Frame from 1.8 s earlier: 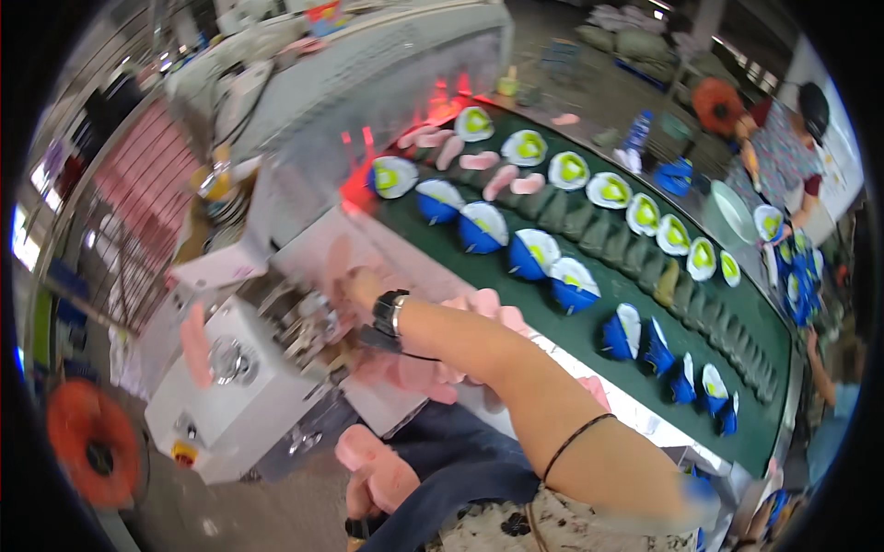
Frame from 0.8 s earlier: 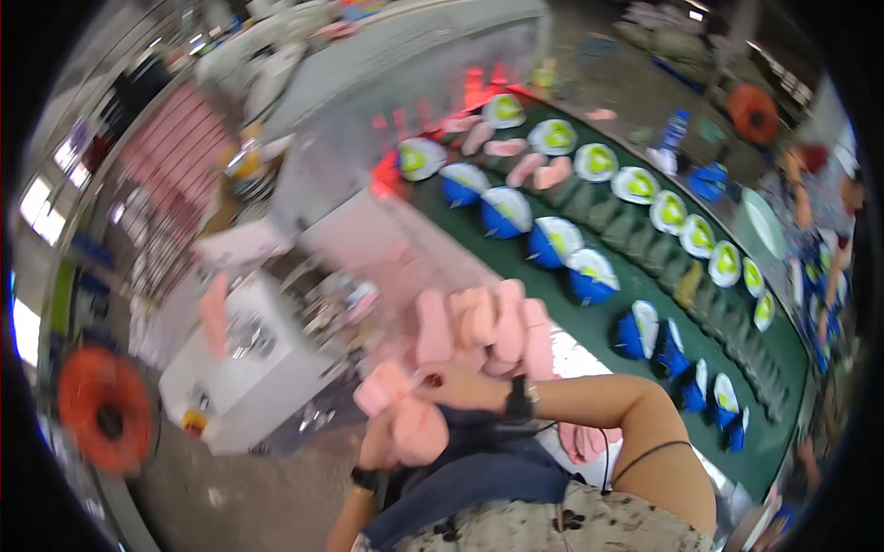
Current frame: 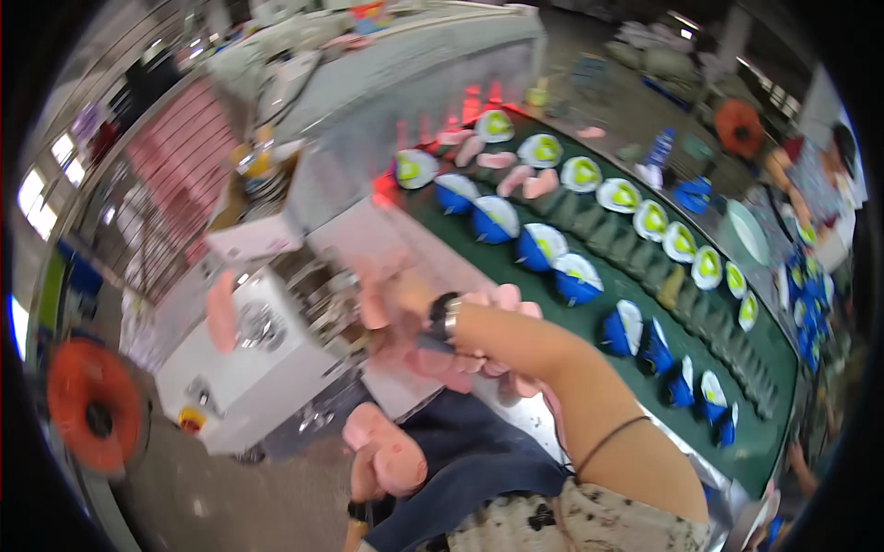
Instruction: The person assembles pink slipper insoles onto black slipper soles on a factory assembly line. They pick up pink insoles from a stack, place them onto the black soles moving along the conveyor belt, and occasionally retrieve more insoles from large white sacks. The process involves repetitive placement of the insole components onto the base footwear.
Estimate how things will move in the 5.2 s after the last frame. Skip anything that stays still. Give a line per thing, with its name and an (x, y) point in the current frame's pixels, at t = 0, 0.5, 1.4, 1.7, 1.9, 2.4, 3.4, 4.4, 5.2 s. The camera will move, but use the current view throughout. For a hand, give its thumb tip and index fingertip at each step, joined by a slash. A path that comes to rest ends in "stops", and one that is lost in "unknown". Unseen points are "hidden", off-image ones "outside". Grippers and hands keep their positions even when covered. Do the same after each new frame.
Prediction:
stack of pink insoles: (385, 448) (393, 427) (384, 444) (387, 437) (384, 434) (402, 424) (411, 454) (389, 450) (407, 448)
pink insole: (373, 293) (538, 202) (576, 187) stops
pink insole: hidden hidden hidden hidden hidden hidden (403, 321) (565, 203) (596, 203)
left hand: (376, 444)/(386, 436) (379, 419)/(390, 409) (367, 443)/(389, 453) (368, 438)/(389, 446) (367, 436)/(389, 444) (390, 419)/(404, 410) (402, 450)/(419, 432) (374, 442)/(389, 433) (398, 434)/(414, 425)
right hand: (391, 287)/(393, 280) (529, 216)/(531, 218) (533, 191)/(542, 194) (544, 188)/(541, 189) (547, 201)/(544, 198) (463, 243)/(452, 243) (400, 308)/(409, 289) (545, 221)/(550, 222) (433, 370)/(434, 370)

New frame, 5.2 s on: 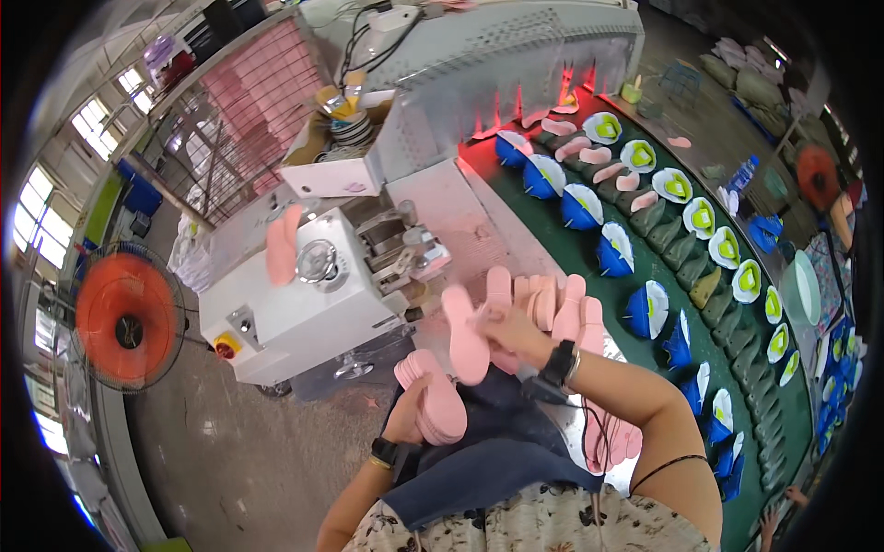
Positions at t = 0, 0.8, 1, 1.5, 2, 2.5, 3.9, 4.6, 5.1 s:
stack of pink insoles: (432, 396) (415, 412) (419, 405) (433, 394) (436, 400) (426, 422) (443, 407) (428, 427) (434, 411)
pink insole: (466, 334) (448, 249) (513, 188) (661, 203) stops
pink insole: hidden hidden hidden hidden (472, 341) (455, 252) (678, 220) stops
pink insole: hidden hidden hidden hidden hidden hidden (469, 371) (454, 276) (631, 216)
left hand: (427, 381)/(443, 376) (401, 408)/(413, 405) (407, 398)/(419, 392) (427, 382)/(439, 378) (428, 385)/(445, 381) (419, 418)/(438, 406) (436, 387)/(453, 384) (420, 424)/(437, 417) (424, 406)/(439, 401)
right hand: (470, 325)/(471, 326) (444, 250)/(449, 249) (503, 208)/(505, 209) (625, 211)/(627, 206) (466, 332)/(468, 325) (478, 261)/(485, 242) (475, 360)/(478, 357) (476, 266)/(476, 255) (602, 226)/(606, 224)

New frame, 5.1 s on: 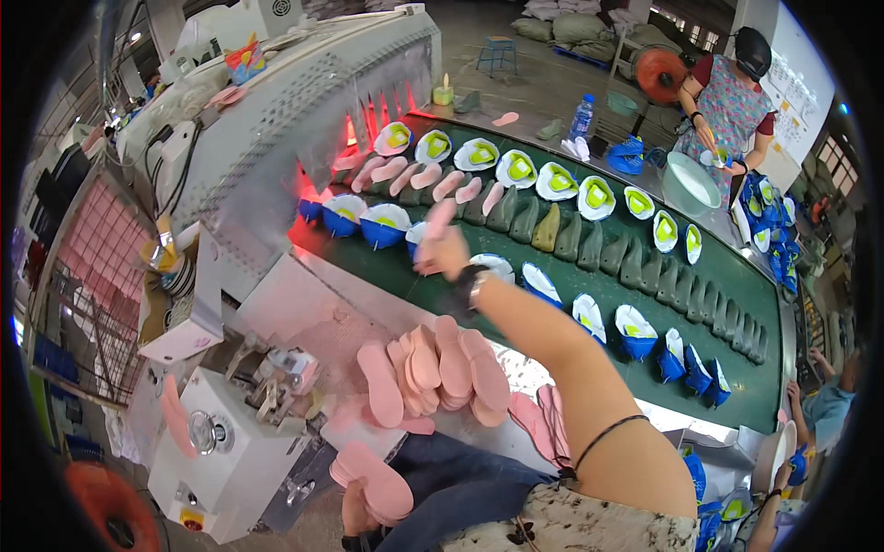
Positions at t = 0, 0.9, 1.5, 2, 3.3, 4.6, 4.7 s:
stack of pink insoles: (373, 482) (374, 483) (379, 500) (371, 498) (380, 500) (385, 490) (388, 484)
pink insole: (437, 228) (513, 201) stops
pink insole: hidden (383, 477) (305, 369) (312, 318) (538, 208) stops
pink insole: hidden hidden hidden hidden (356, 436) (556, 217) (584, 215)
left hand: (361, 482)/(372, 471) (354, 471)/(371, 459) (374, 501)/(383, 478) (358, 502)/(367, 492) (371, 491)/(381, 477) stops
right hand: (423, 246)/(427, 240) (372, 461)/(373, 449) (326, 359)/(333, 348) (322, 339)/(325, 332) (359, 403)/(363, 397) (545, 226)/(546, 218) (513, 227)/(513, 218)

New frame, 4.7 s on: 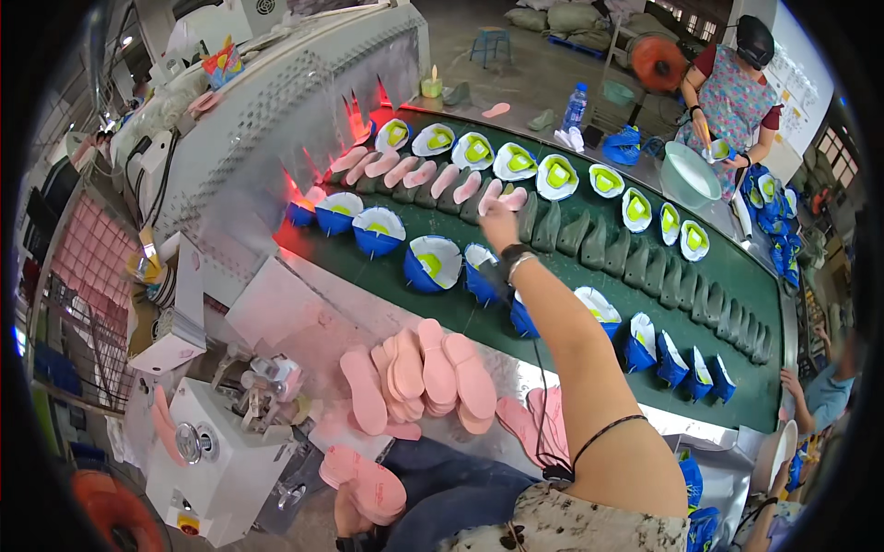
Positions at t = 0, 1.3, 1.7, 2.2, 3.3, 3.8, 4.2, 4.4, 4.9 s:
stack of pink insoles: (363, 483) (354, 515) (366, 503) (370, 479) (364, 519) (376, 493) (366, 491) (355, 497) (374, 523)
pink insole: (511, 201) (464, 198) stops
pink insole: hidden (254, 374) (490, 219) stops
pink insole: hidden hidden hidden hidden (282, 337) (560, 212) (514, 213) stops
pink insole: hidden hidden hidden hidden hidden hidden hidden (329, 480) (262, 399)
left hand: (350, 490)/(359, 476) (345, 518)/(356, 502) (354, 503)/(359, 485) (363, 484)/(368, 470) (355, 526)/(366, 506) (362, 492)/(373, 475) (357, 493)/(363, 477) (341, 488)/(358, 478) (363, 522)/(379, 503)
right hand: (449, 223)/(449, 214) (283, 378)/(283, 373) (477, 235)/(479, 235) (373, 418)/(376, 412) (290, 355)/(296, 345) (547, 229)/(548, 223) (370, 416)/(371, 402) (360, 461)/(355, 443) (314, 376)/(312, 353)

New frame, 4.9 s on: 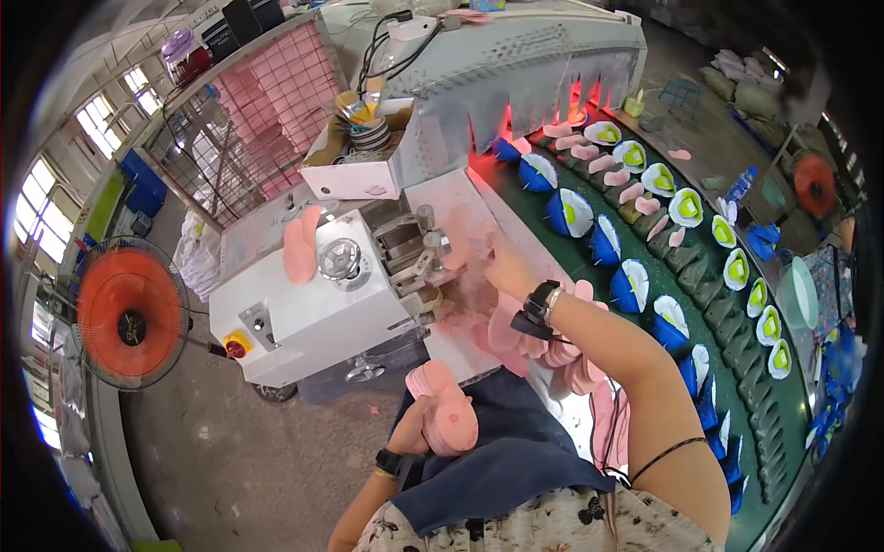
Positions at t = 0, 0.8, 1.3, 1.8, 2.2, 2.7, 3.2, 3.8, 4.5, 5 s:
stack of pink insoles: (443, 407) (445, 399) (463, 385) (446, 416) (452, 425) (464, 407) (467, 401) (452, 415) (427, 410) (458, 402)
pink insole: (456, 241) (672, 241) (696, 250) stops
pink insole: hidden hidden hidden (466, 281) (465, 266) (643, 233) (709, 262) stops
pink insole: hidden hidden hidden hidden hidden hidden hidden (478, 285) (499, 224) (721, 295)
left hand: (438, 400)/(459, 392) (437, 391)/(451, 384) (455, 384)/(464, 377) (443, 409)/(457, 395) (449, 420)/(464, 410) (460, 399)/(465, 392) (468, 398)/(471, 384) (441, 398)/(464, 394) (418, 400)/(432, 396) (453, 397)/(465, 392)
right hand: (480, 261)/(487, 244) (648, 248)/(656, 248) (559, 285)/(558, 287) (468, 270)/(473, 268) (473, 255)/(483, 249) (626, 235)/(627, 238) (626, 252)/(627, 247) (477, 275)/(484, 263) (475, 248)/(481, 247) (702, 303)/(705, 302)

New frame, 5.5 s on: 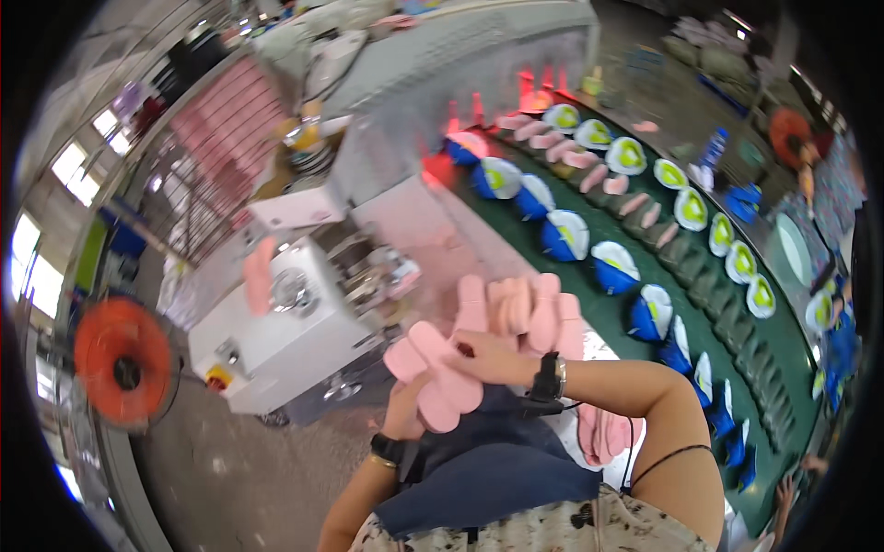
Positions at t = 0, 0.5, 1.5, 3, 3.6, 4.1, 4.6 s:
stack of pink insoles: (424, 386) (409, 417) (427, 407) (395, 429) (430, 412) (431, 407) (416, 439)
pink insole: (445, 362) (412, 263) (687, 250) (673, 238) stops
pink insole: hidden hidden hidden (391, 250) (702, 269) (691, 257) (691, 257)
pink insole: hidden hidden hidden hidden hidden (451, 385) (430, 282)
left hand: (424, 382)/(429, 370) (400, 407)/(422, 401) (425, 406)/(435, 394) (396, 421)/(402, 411) (425, 409)/(434, 398) (435, 401)/(439, 391) (404, 425)/(424, 420)
right hand: (447, 354)/(457, 350) (432, 268)/(437, 259) (675, 259)/(678, 260) (415, 275)/(421, 272) (684, 281)/(687, 276) (460, 374)/(463, 368) (431, 277)/(439, 270)

